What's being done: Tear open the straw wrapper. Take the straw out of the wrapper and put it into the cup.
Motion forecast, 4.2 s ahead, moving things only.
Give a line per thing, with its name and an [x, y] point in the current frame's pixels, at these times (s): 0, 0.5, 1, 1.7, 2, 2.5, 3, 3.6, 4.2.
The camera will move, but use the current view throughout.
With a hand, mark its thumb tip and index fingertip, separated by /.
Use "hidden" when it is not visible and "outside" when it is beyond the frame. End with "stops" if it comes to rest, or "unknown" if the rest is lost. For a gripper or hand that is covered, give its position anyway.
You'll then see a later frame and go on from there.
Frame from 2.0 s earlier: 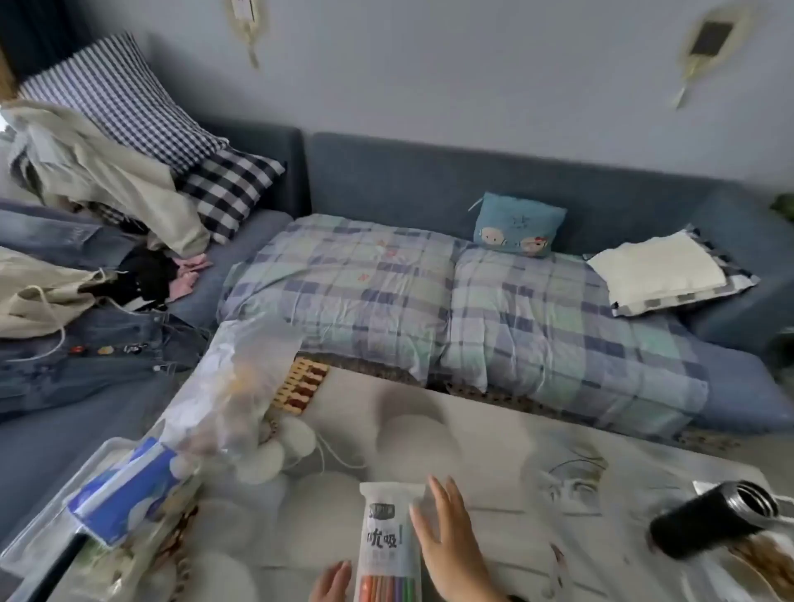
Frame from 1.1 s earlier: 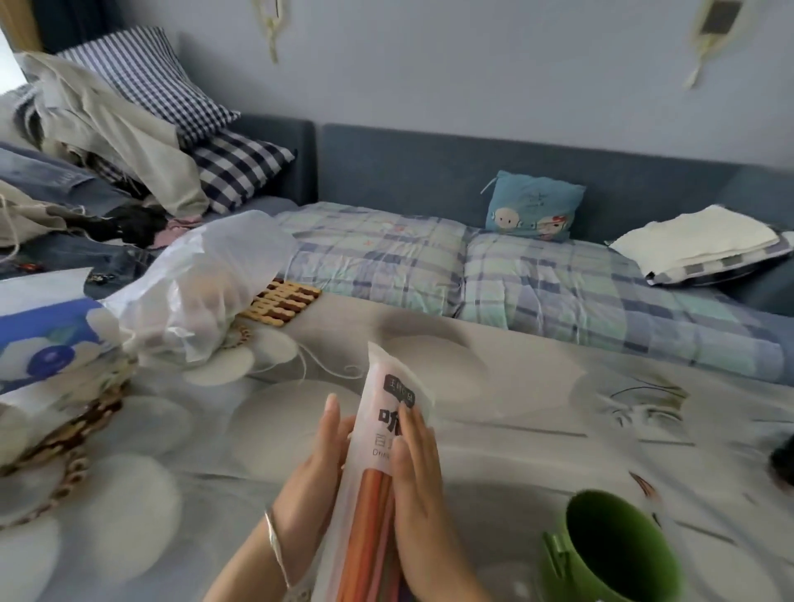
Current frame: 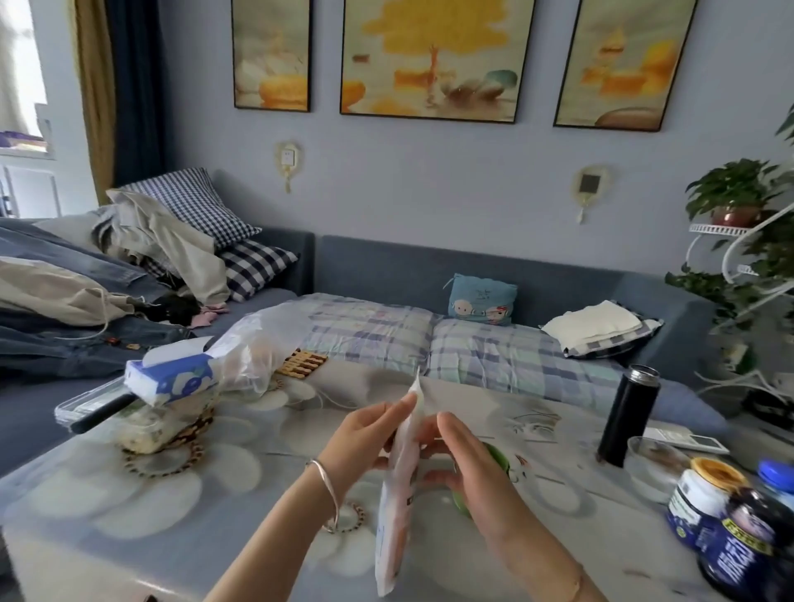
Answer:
white plastic straw package: [398, 484] [393, 504] [383, 507] [370, 400] [362, 437] [346, 397] [359, 394] [340, 451] [346, 453]
bunch of pink, green and orange straws: hidden hidden hidden hidden hidden hidden hidden [430, 437] [490, 447]
left hand: [410, 394]/[414, 431] [409, 423]/[406, 452] [395, 427]/[390, 457] [327, 386]/[390, 433] [385, 403]/[419, 423] [439, 434]/[420, 425] [446, 428]/[425, 415] [389, 427]/[399, 427] [401, 434]/[407, 432]
right hand: [435, 411]/[405, 432] [396, 440]/[393, 461] [390, 451]/[378, 467] [392, 370]/[396, 380] [410, 416]/[412, 420] [459, 430]/[437, 428] [465, 435]/[450, 429] [503, 423]/[503, 433] [485, 423]/[482, 431]

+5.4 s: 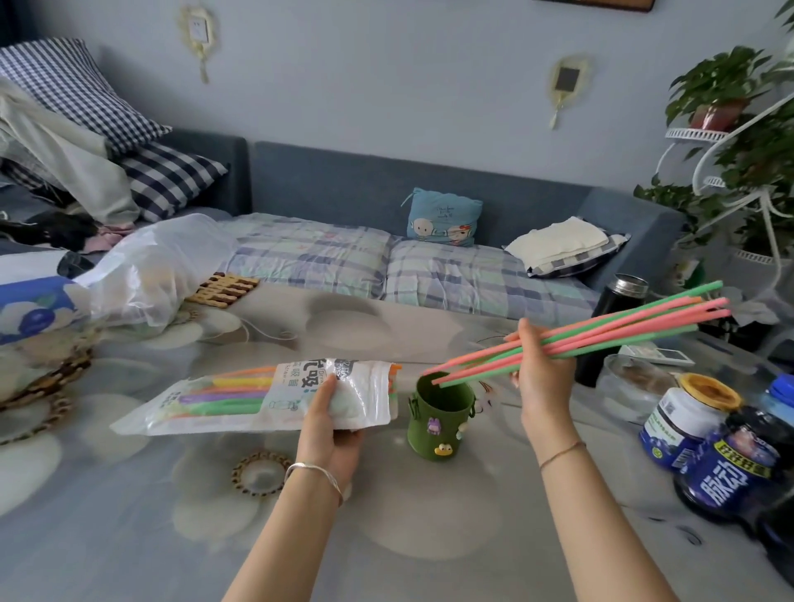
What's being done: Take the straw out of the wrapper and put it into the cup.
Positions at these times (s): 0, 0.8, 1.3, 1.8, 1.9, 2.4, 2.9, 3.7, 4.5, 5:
white plastic straw package: [263, 400] [268, 388] [268, 391] [282, 391] [271, 379] [292, 333] [275, 394] [284, 403] [293, 403] [266, 414]
bunch of pink, green and orange straws: [583, 335] [484, 351] stops
bunch of orange, blue, green and pink straws: hidden hidden hidden hidden hidden hidden [381, 384] [475, 392] [521, 383] [569, 374]
left hand: [344, 373]/[349, 374] [345, 366]/[350, 369] [354, 373]/[367, 364] [332, 364]/[365, 362] [340, 367]/[358, 361] [383, 380]/[362, 361] [337, 375]/[353, 371] [347, 381]/[354, 375] [363, 387]/[365, 382] [335, 385]/[340, 379]
right hand: [523, 318]/[510, 338] [449, 362]/[447, 369] [414, 370]/[408, 401] [379, 415]/[387, 417] [384, 403]/[405, 401] [427, 392]/[402, 380] [435, 369]/[431, 382] [454, 364]/[449, 381] [486, 348]/[482, 372] [538, 340]/[512, 361]

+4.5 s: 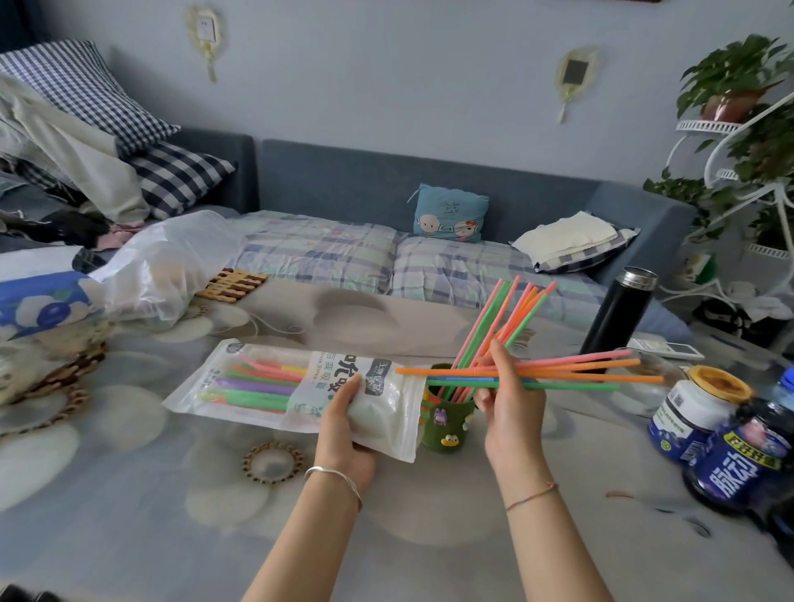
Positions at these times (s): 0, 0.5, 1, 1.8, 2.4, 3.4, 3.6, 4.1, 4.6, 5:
white plastic straw package: [301, 393] [275, 404] [291, 394] [276, 402] [282, 405] [285, 393] [287, 393] [291, 396] [282, 391] [274, 329]
bunch of orange, blue, green and pink straws: [527, 372] [576, 364] [603, 350] [555, 361] [589, 344] [488, 338] stops
left hand: [370, 377]/[371, 374] [342, 376]/[347, 370] [358, 375]/[359, 370] [345, 377]/[344, 376] [346, 379]/[348, 377] [350, 371]/[353, 363] [350, 368]/[355, 361] [354, 368]/[361, 364] [352, 364]/[356, 359] [382, 359]/[372, 344]
right hand: [492, 338]/[488, 362] [544, 330]/[518, 351] [569, 319]/[546, 345] [516, 331]/[501, 353] [529, 319]/[509, 345] [490, 320]/[526, 311] [505, 332]/[524, 340] [412, 370]/[403, 386] [433, 367]/[411, 369] [441, 374]/[426, 358]

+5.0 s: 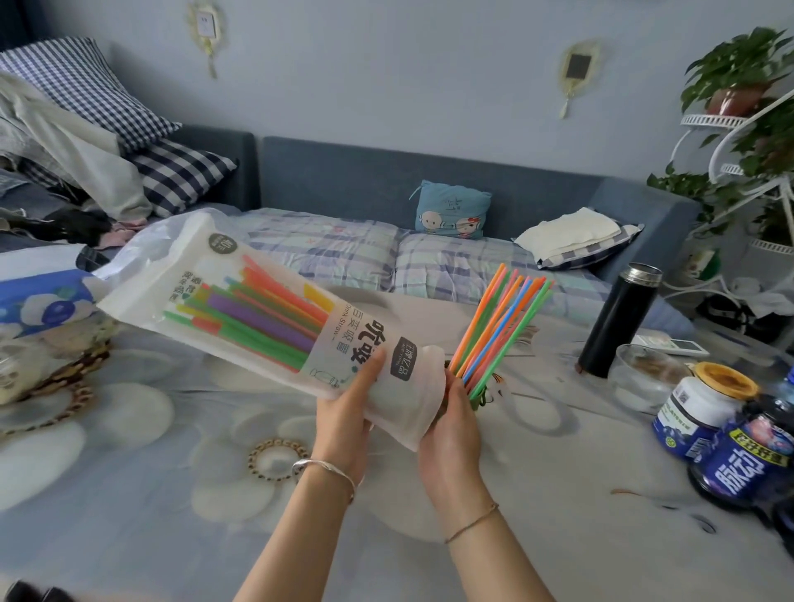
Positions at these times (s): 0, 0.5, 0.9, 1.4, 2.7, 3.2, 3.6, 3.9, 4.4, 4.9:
white plastic straw package: [279, 326] [280, 384] [291, 386] [297, 384] [266, 399] [259, 392] [260, 393] [275, 389] stops
bunch of yellow, pink and green straws: hidden [388, 368] [433, 372] [477, 378] [542, 320] [490, 333] [469, 325] stops
bunch of mostly orange straws with blue, green and pink: hidden hidden hidden hidden hidden hidden hidden hidden [420, 381] [472, 380]
left hand: [387, 357]/[377, 341] [332, 356]/[350, 353] [345, 361]/[357, 358] [359, 368]/[362, 364] [334, 370]/[334, 368] [323, 364]/[324, 360] [326, 366]/[326, 362] [342, 365]/[345, 358] [340, 367]/[349, 361] [339, 369]/[342, 367]
right hand: [446, 371]/[431, 356] [464, 350]/[462, 362] [474, 345]/[462, 356] [459, 347]/[449, 359] [513, 301]/[525, 341] [460, 324]/[474, 341] [489, 332]/[490, 355] [442, 363]/[428, 381] [480, 350]/[476, 367] [509, 349]/[495, 368]

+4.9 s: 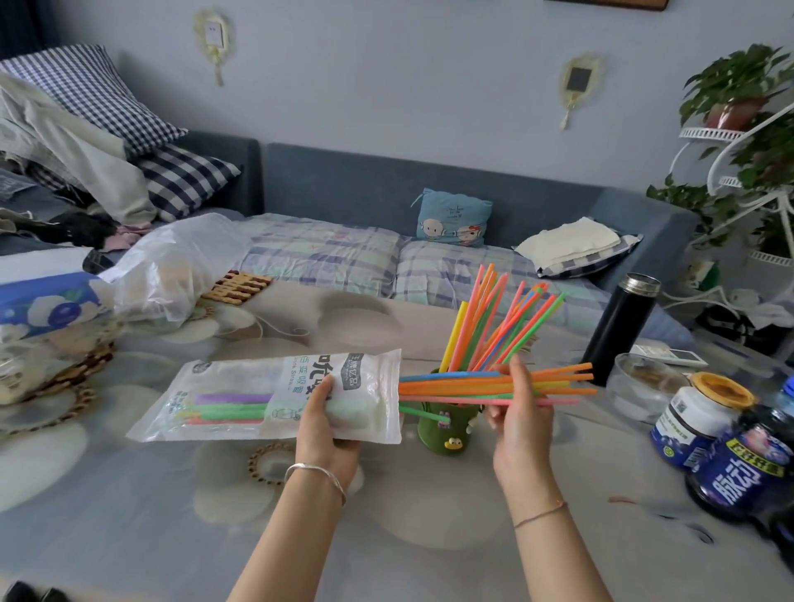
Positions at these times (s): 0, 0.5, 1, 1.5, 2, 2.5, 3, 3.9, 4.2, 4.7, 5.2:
white plastic straw package: [275, 398] [272, 404] [287, 403] [278, 404] [272, 399] [274, 399] [266, 386] [271, 353] [261, 387] [261, 389] [287, 396]
bunch of mostly orange straws with blue, green and pink: [471, 386] [539, 378] [555, 369] [624, 300] [482, 336] stops
bunch of green straws with a yellow one: hidden hidden hidden hidden hidden hidden hidden hidden [383, 393] [471, 382] [475, 389]
left hand: [341, 374]/[343, 372] [344, 380]/[343, 378] [349, 380]/[352, 377] [342, 378]/[345, 375] [333, 373]/[338, 372] [335, 374]/[338, 373] [341, 371]/[339, 368] [340, 357]/[341, 346] [323, 363]/[333, 357] [329, 367]/[333, 361] [351, 377]/[352, 373]
right hand: [508, 356]/[495, 375] [500, 355]/[491, 380] [492, 348]/[476, 372] [546, 300]/[532, 324] [460, 327]/[472, 343] [490, 303]/[522, 286] [450, 400]/[436, 395] [413, 390]/[410, 409] [485, 368]/[479, 385] [500, 364]/[494, 391] [481, 364]/[458, 383]

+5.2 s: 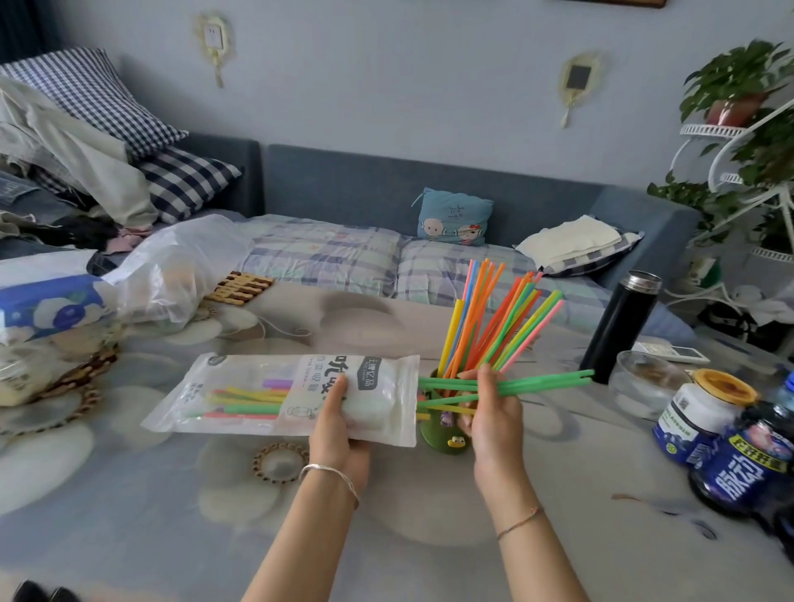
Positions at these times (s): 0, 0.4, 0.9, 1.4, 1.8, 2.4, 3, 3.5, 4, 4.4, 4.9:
white plastic straw package: [290, 396] [295, 400] [291, 405] [297, 403] [270, 409] [275, 400] [276, 400] [281, 399] [284, 390] [257, 399] [278, 390]
bunch of green straws with a yellow one: [478, 387] [493, 388] [527, 378] [533, 323] [666, 258] [488, 317] [475, 333] stops
bunch of purple, pink, green and yellow straws: hidden hidden hidden hidden hidden hidden hidden hidden hidden [363, 402] [414, 397]
left hand: [354, 376]/[355, 372] [354, 379]/[358, 377] [351, 381]/[355, 381] [360, 380]/[366, 379] [337, 383]/[340, 385] [341, 375]/[341, 374] [342, 375]/[343, 372] [348, 375]/[350, 373] [348, 368]/[358, 366] [327, 372]/[331, 369] [339, 376]/[341, 373]
right hand: [483, 363]/[461, 382] [449, 368]/[446, 378] [476, 351]/[454, 376] [477, 322]/[462, 361] [621, 241]/[582, 281] [471, 303]/[489, 332] [469, 314]/[492, 294] [416, 379]/[410, 389] [417, 383]/[407, 391] [453, 378]/[445, 388] [455, 371]/[455, 382]

